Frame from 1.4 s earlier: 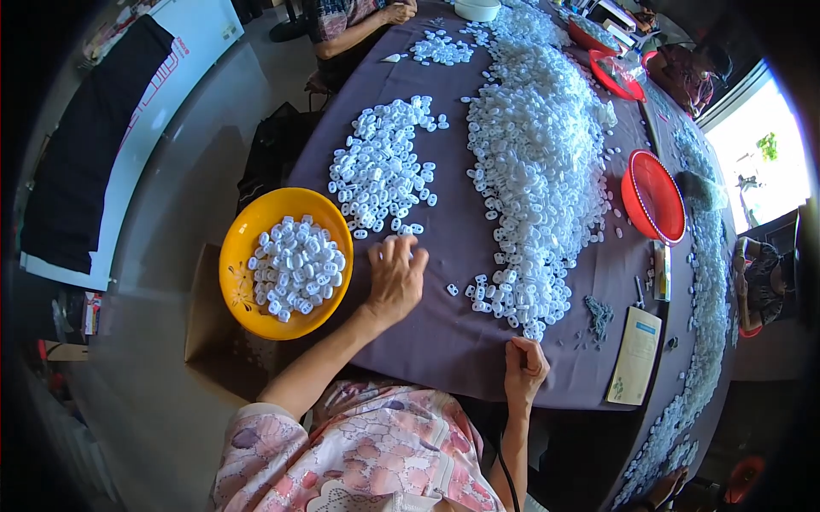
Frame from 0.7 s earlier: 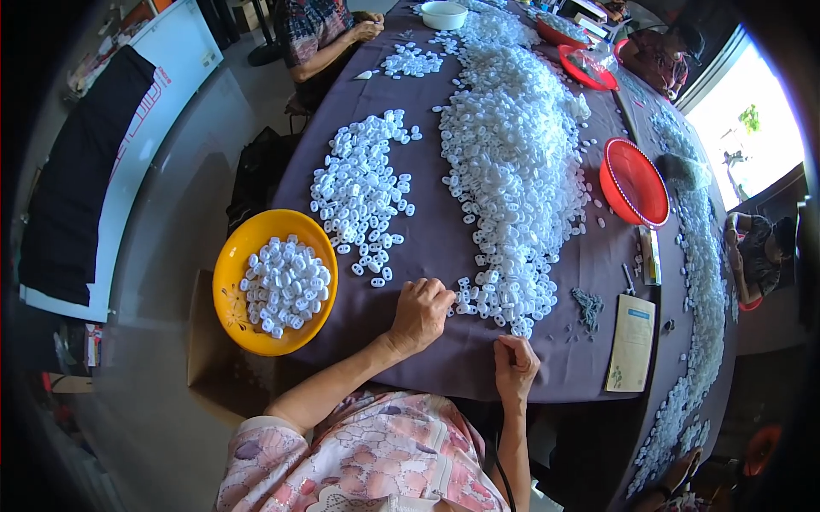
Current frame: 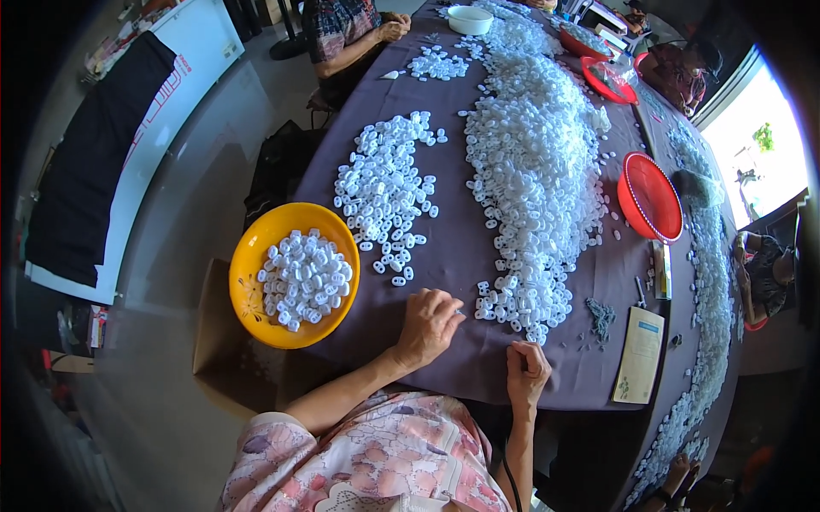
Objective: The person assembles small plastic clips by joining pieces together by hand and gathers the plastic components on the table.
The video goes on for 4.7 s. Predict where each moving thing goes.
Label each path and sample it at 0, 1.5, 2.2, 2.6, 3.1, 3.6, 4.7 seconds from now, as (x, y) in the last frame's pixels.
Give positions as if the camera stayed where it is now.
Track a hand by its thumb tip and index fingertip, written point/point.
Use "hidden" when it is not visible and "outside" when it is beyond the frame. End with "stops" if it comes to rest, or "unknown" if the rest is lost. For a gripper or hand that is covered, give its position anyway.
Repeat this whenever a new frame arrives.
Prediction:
small pile of white plastic clips: (384, 186) (379, 181) (384, 177) (384, 172) (386, 165) (386, 165) (393, 163)
left hand: (460, 316)/(460, 306) (436, 195)/(436, 184) (424, 254)/(391, 217) (428, 220)/(369, 184) (428, 195)/(379, 167) (426, 186)/(384, 161) (368, 162)/(337, 162)

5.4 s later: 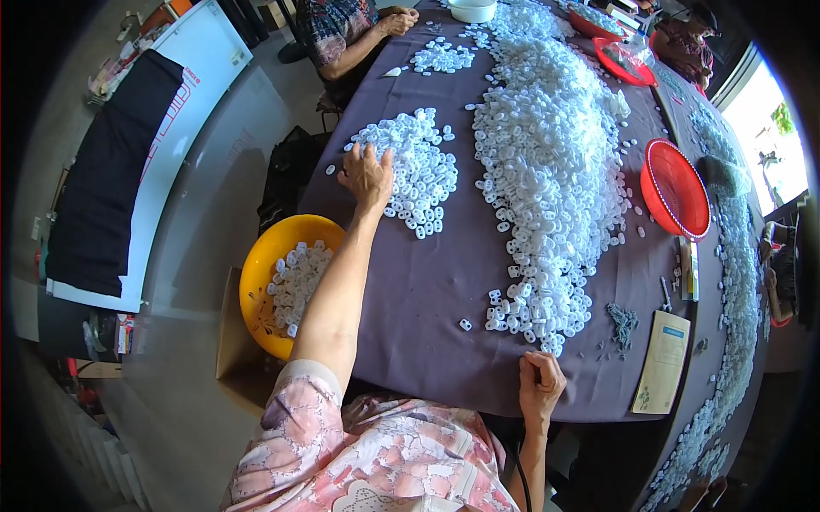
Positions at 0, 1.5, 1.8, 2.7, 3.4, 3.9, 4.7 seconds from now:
small pile of white plastic clips: (409, 166) (398, 157) (397, 156) (397, 161) (395, 151) (395, 158) (394, 151)
left hand: (390, 152)/(369, 145) (455, 186)/(456, 167) (452, 176)/(456, 161) (456, 220)/(461, 205) (434, 182)/(438, 165) (437, 214)/(426, 212) (407, 190)/(398, 191)

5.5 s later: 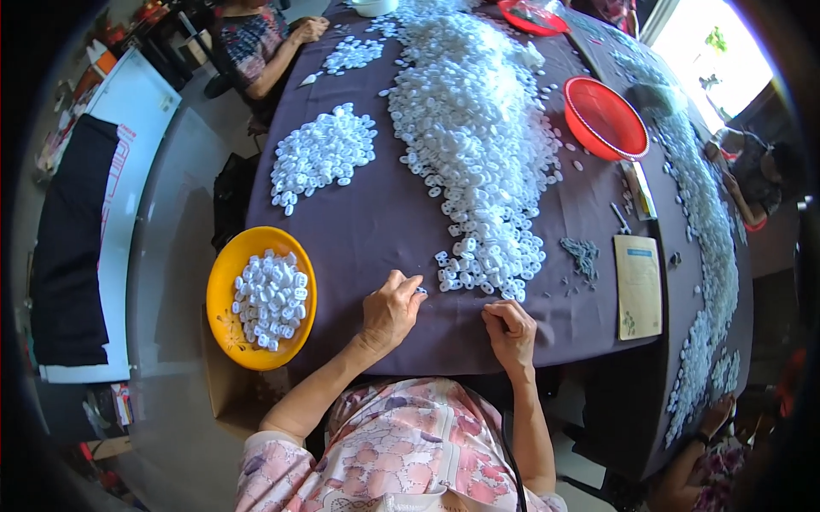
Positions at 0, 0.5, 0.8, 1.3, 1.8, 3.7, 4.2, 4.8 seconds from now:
white plastic clip piece: (422, 291) (453, 307) (456, 312) stops
left hand: (423, 296)/(421, 281) (451, 303)/(454, 300) (454, 312)/(457, 300) (454, 314)/(457, 302) (456, 317)/(460, 303) (457, 313)/(457, 318) stops
right hand: (488, 313)/(491, 310) (476, 320)/(476, 316) (466, 318)/(464, 314) (464, 317)/(462, 314) (464, 317)/(462, 316) stops

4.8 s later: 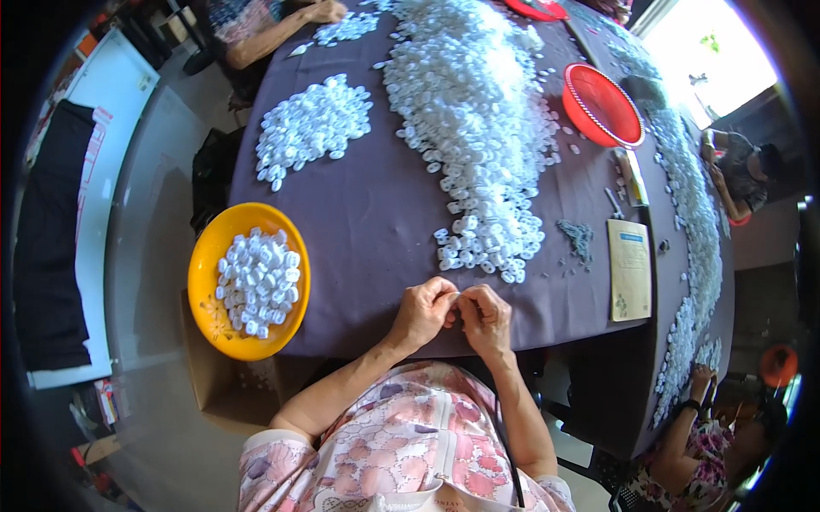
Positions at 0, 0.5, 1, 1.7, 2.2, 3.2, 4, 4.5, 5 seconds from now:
right hand: (461, 300)/(463, 300) (502, 299)/(502, 293) (545, 275)/(546, 272) (484, 272)/(490, 267) (480, 279)/(480, 271) (465, 290)/(467, 277) (470, 284)/(471, 274) stops

